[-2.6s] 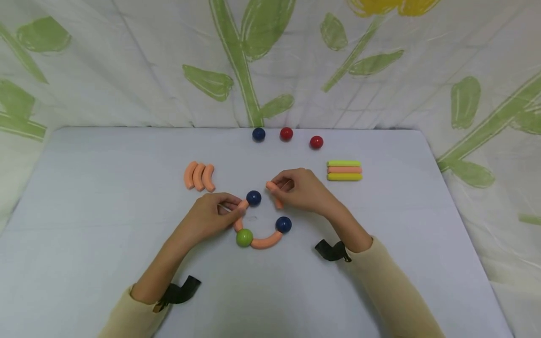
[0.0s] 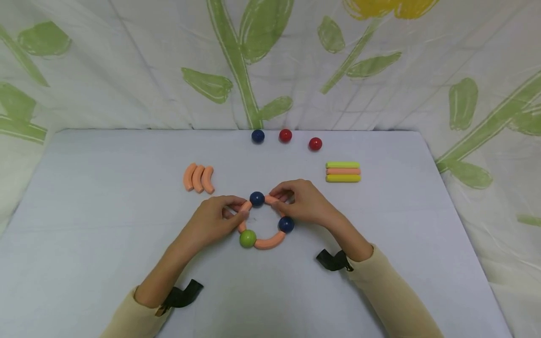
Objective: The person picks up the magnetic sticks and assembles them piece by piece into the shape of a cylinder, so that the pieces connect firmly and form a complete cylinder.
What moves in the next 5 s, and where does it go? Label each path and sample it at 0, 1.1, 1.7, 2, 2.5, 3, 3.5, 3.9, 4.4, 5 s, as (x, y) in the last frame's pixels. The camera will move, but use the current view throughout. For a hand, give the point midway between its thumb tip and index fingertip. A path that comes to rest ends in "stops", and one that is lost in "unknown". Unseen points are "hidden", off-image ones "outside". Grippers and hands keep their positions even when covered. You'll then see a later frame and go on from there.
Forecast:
yellow straight magnetic stick: (343, 178) (343, 178) (343, 178) (343, 178) (343, 178) (343, 178) (343, 178) (343, 178) (343, 178) (333, 183)
right hand: (267, 202) (269, 202) (269, 201) (268, 201) (269, 199) (267, 197) (288, 178) (311, 171) (328, 176) (328, 183)

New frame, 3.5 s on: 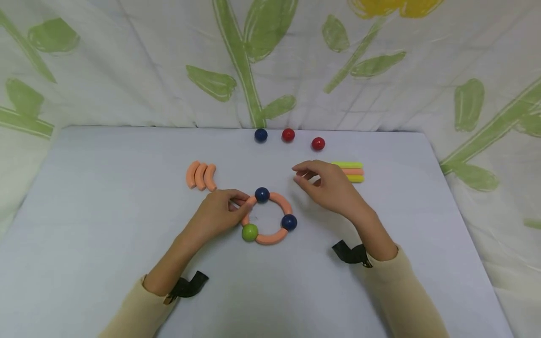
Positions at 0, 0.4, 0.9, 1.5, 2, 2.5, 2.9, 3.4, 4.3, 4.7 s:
yellow straight magnetic stick: (356, 178) (356, 178) (356, 178) (335, 181) (335, 185) (304, 176) (278, 167) (260, 171) (259, 181) (259, 181)
right hand: (290, 177) (314, 171) (331, 176) (330, 183) (330, 182) (303, 178) (280, 172) (267, 178) (261, 187) (260, 187)

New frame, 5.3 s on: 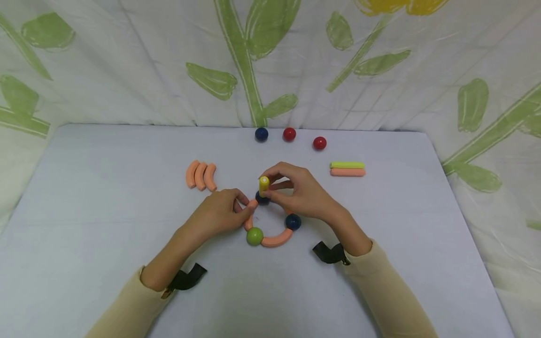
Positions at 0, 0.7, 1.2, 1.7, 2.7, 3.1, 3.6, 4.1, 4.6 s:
peach curved magnetic stick: (287, 208) (283, 204) (281, 200) (278, 199) (273, 193) (272, 192) (267, 189) stops
peach curved magnetic stick: (278, 240) (281, 239) (281, 240) (277, 237) (289, 227) (291, 223) (290, 217) stops
dark blue magnetic ball: (262, 198) (261, 200) (262, 199) (259, 197) (254, 199) (253, 200) stops
dark blue magnetic ball: (292, 222) (294, 220) (294, 220) (290, 219) (292, 203) (291, 200) (286, 194) stops
green magnetic ball: (254, 237) (258, 238) (258, 238) (253, 237) (267, 237) (272, 235) (274, 231) stops
yellow straight magnetic stick: (264, 186) (263, 187) (263, 188) (259, 186) (254, 190) (253, 191) stops
right hand: (261, 191) (259, 193) (279, 200) (286, 220) (289, 206) (289, 202) (286, 196) (308, 176) (334, 175)

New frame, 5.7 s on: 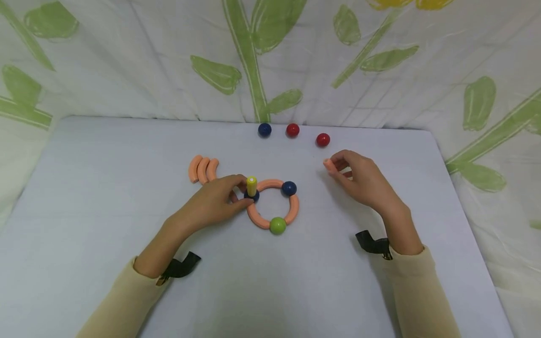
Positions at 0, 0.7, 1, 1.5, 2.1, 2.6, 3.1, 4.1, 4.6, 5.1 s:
peach straight magnetic stick: (331, 168) (313, 168) (304, 170) (297, 174) stops
right hand: (325, 168) (310, 169) (302, 172) (294, 177) (290, 179) (290, 179) (292, 180) (332, 160) (341, 165) (343, 169)

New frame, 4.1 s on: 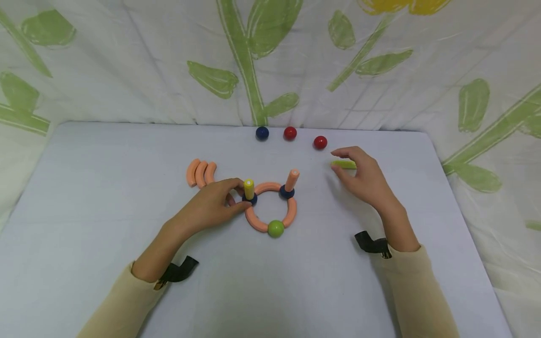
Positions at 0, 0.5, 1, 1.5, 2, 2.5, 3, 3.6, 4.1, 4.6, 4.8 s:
lime green straight magnetic stick: (345, 164) (343, 165) (343, 169) (335, 165) (337, 165) (293, 208) (279, 217) stops
right hand: (330, 162) (338, 167) (340, 171) (330, 168) (330, 167) (287, 209) (277, 219) (275, 223) stops

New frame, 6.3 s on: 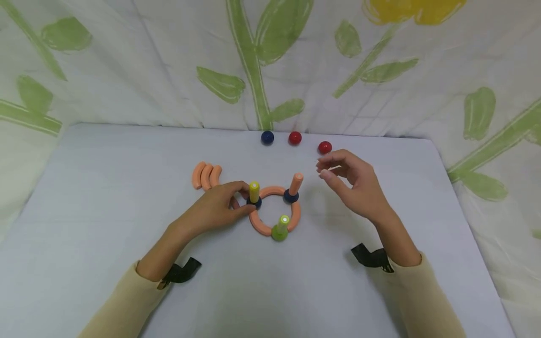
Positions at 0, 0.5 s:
right hand: (320, 169) (295, 146)

